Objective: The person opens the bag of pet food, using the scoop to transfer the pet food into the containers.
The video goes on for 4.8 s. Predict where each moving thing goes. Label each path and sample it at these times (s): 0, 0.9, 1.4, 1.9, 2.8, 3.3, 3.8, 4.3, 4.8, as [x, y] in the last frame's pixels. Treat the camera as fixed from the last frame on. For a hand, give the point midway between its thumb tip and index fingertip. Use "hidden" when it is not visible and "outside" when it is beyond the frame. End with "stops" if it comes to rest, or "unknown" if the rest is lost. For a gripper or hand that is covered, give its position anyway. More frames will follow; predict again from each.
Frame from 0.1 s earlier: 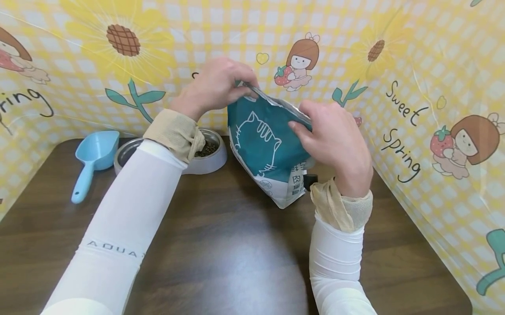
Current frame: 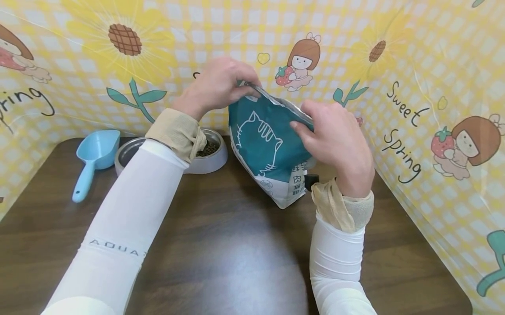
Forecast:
teal and white pet food bag: [271, 144] [271, 143] [272, 143] [272, 143] [274, 142] [274, 142] [277, 138] [276, 135] hidden
left hand: [251, 94] [265, 107] [275, 109] [282, 111] [295, 117] [277, 108] [257, 87] [236, 66] unknown
right hand: [289, 125] [288, 124] [288, 125] [287, 125] [304, 129] [305, 129] [312, 122] [314, 121] unknown

